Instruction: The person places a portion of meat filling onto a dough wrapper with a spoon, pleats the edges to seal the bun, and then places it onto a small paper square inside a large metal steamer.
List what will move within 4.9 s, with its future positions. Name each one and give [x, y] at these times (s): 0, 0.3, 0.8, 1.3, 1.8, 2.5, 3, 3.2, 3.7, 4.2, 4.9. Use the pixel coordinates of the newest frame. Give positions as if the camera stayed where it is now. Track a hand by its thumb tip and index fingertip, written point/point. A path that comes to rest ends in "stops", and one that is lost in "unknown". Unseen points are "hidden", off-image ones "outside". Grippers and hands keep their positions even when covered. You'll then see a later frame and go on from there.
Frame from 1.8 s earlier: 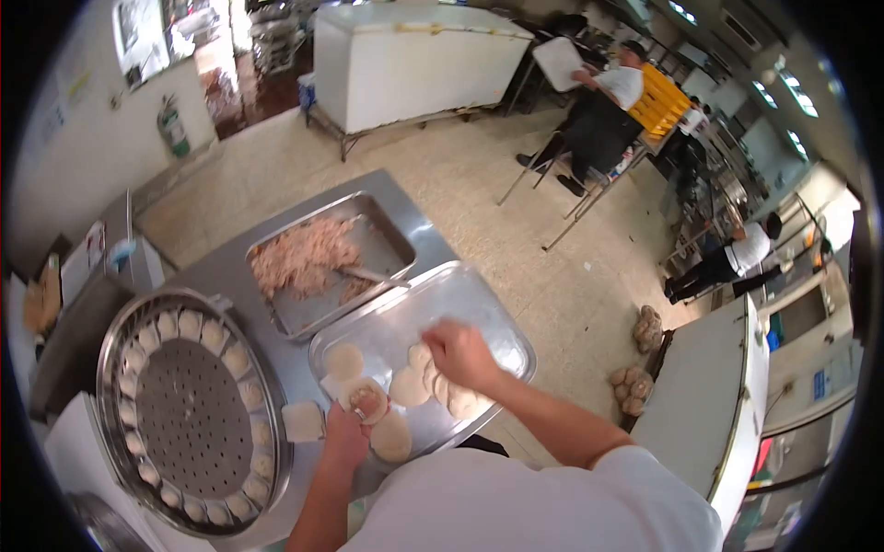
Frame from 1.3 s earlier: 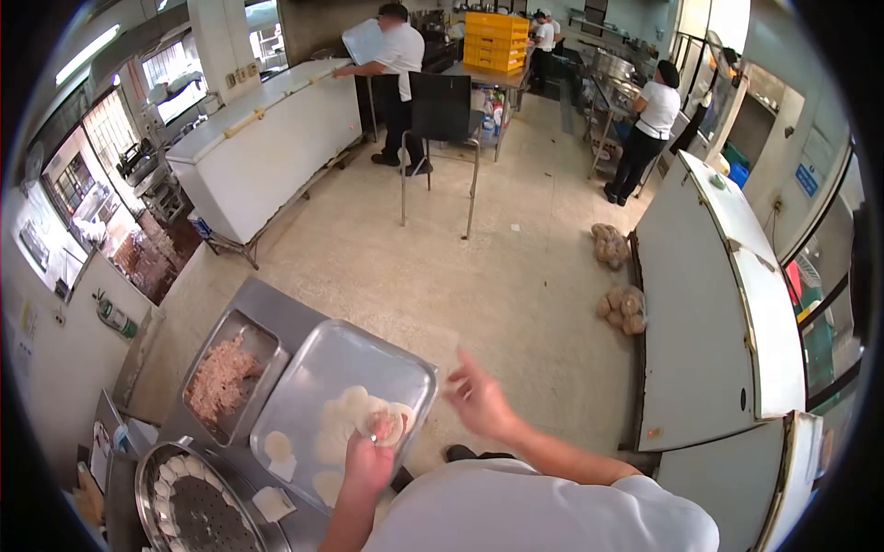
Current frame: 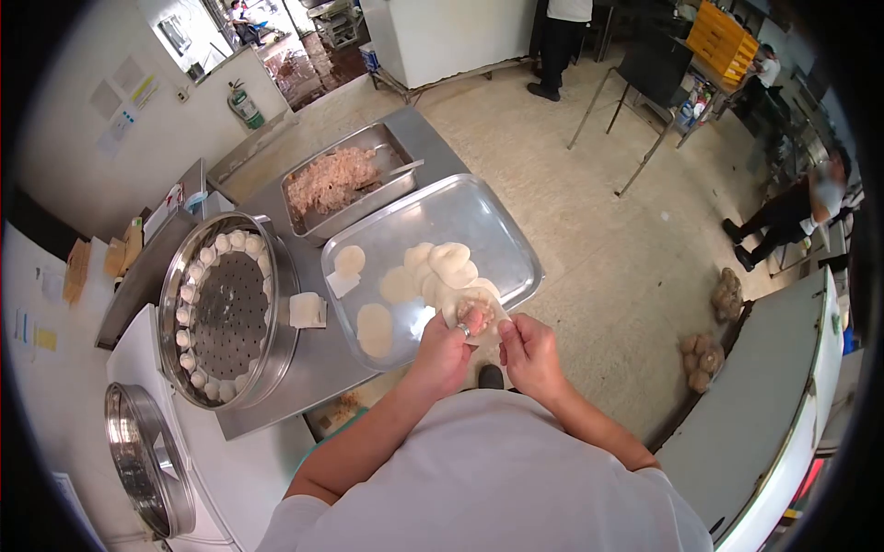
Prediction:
meat-filled dough bun: [474, 316] [423, 317] [395, 324] [394, 322] [393, 322] [399, 323] [397, 329] [397, 330] [398, 333] [382, 322] [358, 329]
left hand: [475, 309]/[479, 299] [422, 311]/[433, 301] [394, 322]/[409, 310] [395, 316]/[412, 308] [394, 316]/[408, 309] [405, 322]/[413, 309] [404, 331]/[413, 323] [406, 331]/[414, 327] [408, 336]/[414, 334] [384, 318]/[394, 312] [364, 322]/[373, 314]
right hand: [501, 323]/[503, 342] [455, 322]/[461, 339] [411, 325]/[412, 321] [414, 323]/[415, 316] [413, 321]/[415, 315] [414, 321]/[418, 322] [411, 325]/[412, 321] [414, 327]/[415, 326] [414, 331]/[419, 329] [392, 318]/[396, 321] [372, 323]/[376, 321]

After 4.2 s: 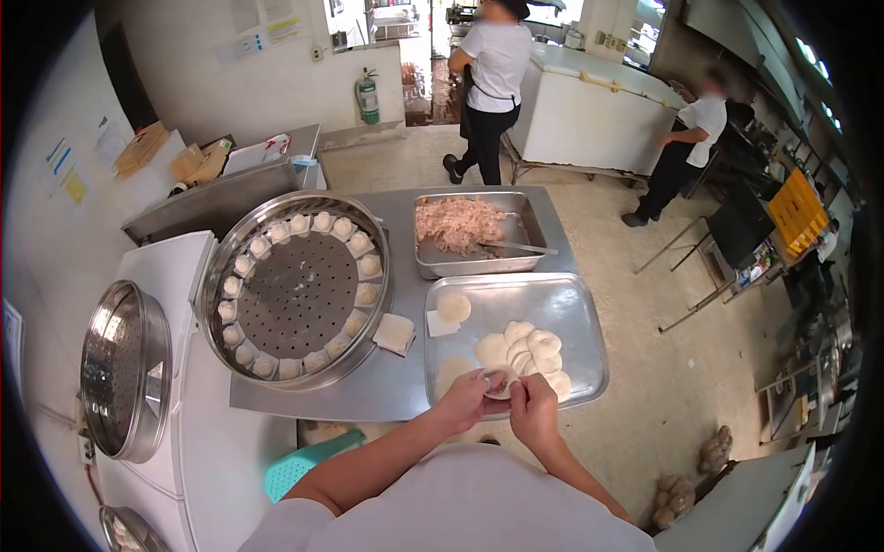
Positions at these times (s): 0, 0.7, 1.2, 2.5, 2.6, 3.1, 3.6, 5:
meat-filled dough bun: [499, 384] [482, 383] [487, 394] [482, 378] [482, 380] [481, 381] [476, 390] [411, 381]
left hand: [498, 380]/[507, 377] [491, 379]/[494, 374] [493, 396]/[499, 389] [469, 348]/[485, 371] [467, 348]/[485, 375] [469, 348]/[485, 380] [468, 353]/[487, 384] [387, 339]/[423, 373]
right hand: [516, 384]/[517, 388] [504, 384]/[508, 383] [506, 397]/[508, 392] [488, 386]/[491, 381] [489, 386]/[492, 384] [491, 388]/[492, 380] [488, 389]/[493, 390] [424, 381]/[427, 380]

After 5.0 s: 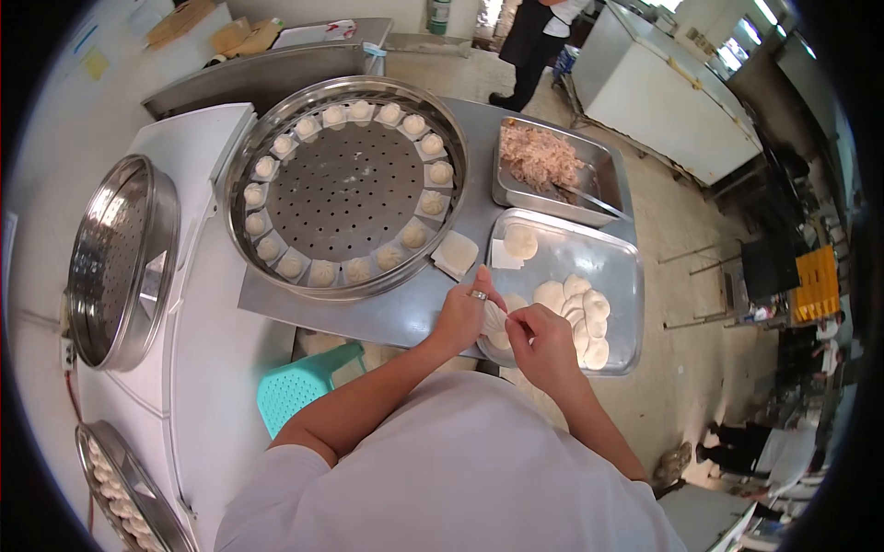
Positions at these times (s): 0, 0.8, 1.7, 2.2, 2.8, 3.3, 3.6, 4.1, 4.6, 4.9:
meat-filled dough bun: [493, 320] [551, 342] [553, 363] [555, 352] [508, 310] [461, 302] [465, 313] [488, 342] [504, 385] [494, 371]
left hand: [479, 266]/[501, 312] [522, 299]/[547, 327] [528, 324]/[552, 349] [541, 313]/[557, 337] [476, 254]/[514, 296] [436, 246]/[473, 292] [451, 259]/[480, 305] [463, 284]/[498, 326] [483, 326]/[522, 368] [482, 310]/[509, 363]
right hand: [512, 323]/[514, 323] [574, 341]/[571, 337] [570, 353]/[567, 351] [570, 343]/[566, 340] [529, 309]/[521, 294] [483, 297]/[480, 289] [478, 308]/[476, 301] [508, 342]/[503, 332] [523, 372]/[521, 372] [509, 362]/[505, 360]

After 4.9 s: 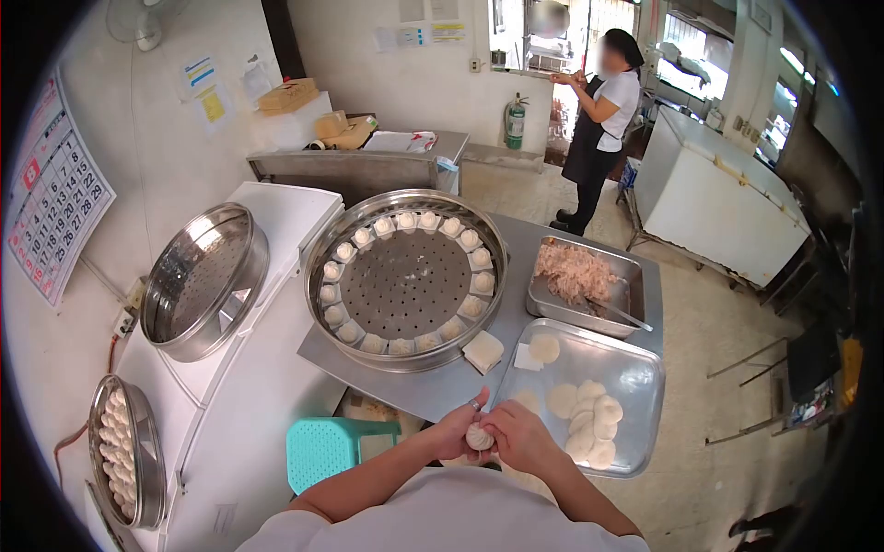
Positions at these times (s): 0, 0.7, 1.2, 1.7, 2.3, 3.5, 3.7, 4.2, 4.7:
meat-filled dough bun: [479, 436] [387, 344] [374, 319] [386, 310] [391, 319] [419, 298] [421, 306] [417, 307] [447, 338]
left hand: [483, 389]/[498, 436] [389, 307]/[409, 343] [376, 283]/[398, 315] [378, 278]/[402, 305] [385, 286]/[410, 316] [399, 293]/[428, 313] [410, 300]/[427, 313] [412, 310]/[416, 300] [441, 329]/[454, 324]
right hand: [488, 428]/[486, 425] [393, 333]/[393, 329] [373, 311]/[373, 306] [393, 299]/[396, 297] [395, 313]/[399, 307] [420, 284]/[421, 281] [417, 290]/[417, 287] [418, 297]/[422, 294] [454, 325]/[447, 321]

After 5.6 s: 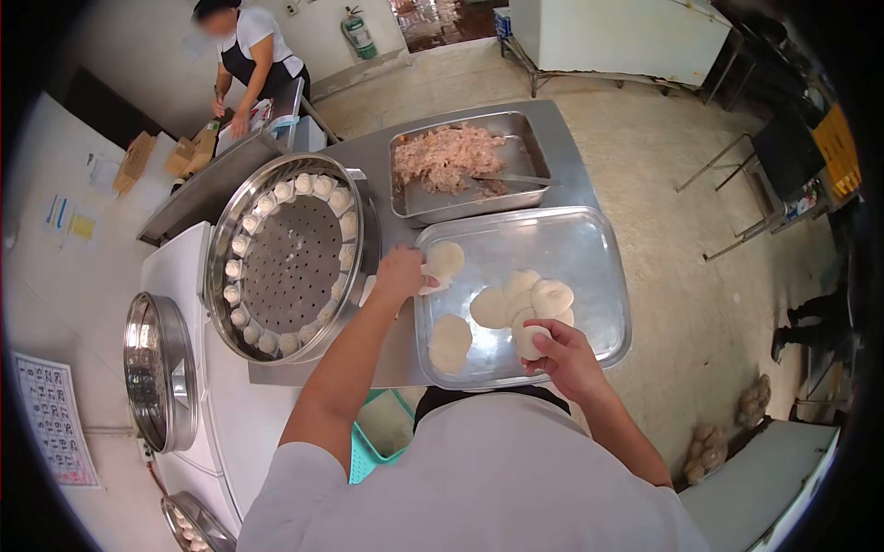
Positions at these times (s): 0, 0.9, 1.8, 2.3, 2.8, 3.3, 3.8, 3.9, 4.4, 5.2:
meat-filled dough bun: [533, 342] [554, 314] [514, 262] [494, 265] [498, 264] [490, 266] [480, 273] [469, 274] [343, 278] [284, 280]
small white paper square: [432, 283] [472, 266] [480, 272] [485, 276] [485, 270] [474, 274] [465, 280] [457, 281] [337, 284] [279, 285]
left hand: [434, 284]/[420, 266] [459, 255]/[455, 244] [474, 293]/[485, 278] [468, 292]/[479, 275] [469, 288]/[479, 259] [463, 281]/[460, 267] [440, 264]/[464, 265] [429, 268]/[455, 267] [314, 276]/[342, 269] [243, 291]/[259, 287]
right hand: [536, 334]/[524, 328] [554, 315]/[546, 299] [509, 271]/[508, 247] [495, 275]/[488, 255] [495, 275]/[493, 251] [487, 275]/[484, 254] [473, 279]/[468, 260] [465, 283]/[459, 262] [331, 290]/[326, 265] [278, 285]/[275, 273]

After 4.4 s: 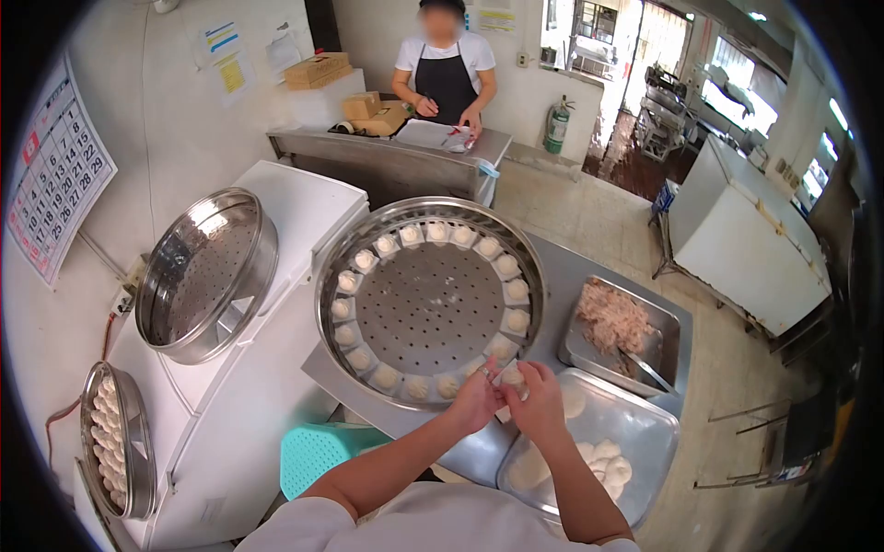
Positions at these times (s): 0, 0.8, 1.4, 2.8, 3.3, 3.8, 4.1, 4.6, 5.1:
meat-filled dough bun: [511, 377] [421, 318] [426, 297] stops
small white paper square: [506, 379] [416, 321] [423, 300] stops
left hand: [489, 357]/[511, 367] [383, 302]/[393, 306] [382, 345]/[381, 328] [386, 352]/[388, 337] [389, 352]/[389, 337] [518, 425]/[520, 413] [547, 471]/[552, 461] [547, 480]/[546, 462] [539, 475]/[541, 462]
right hand: [510, 387]/[522, 365] [419, 322]/[421, 308] [422, 302]/[424, 290] [427, 302]/[425, 284] [455, 354]/[462, 358] [633, 451]/[631, 455] [608, 456]/[609, 449] [583, 467]/[586, 444] [581, 468]/[581, 461]

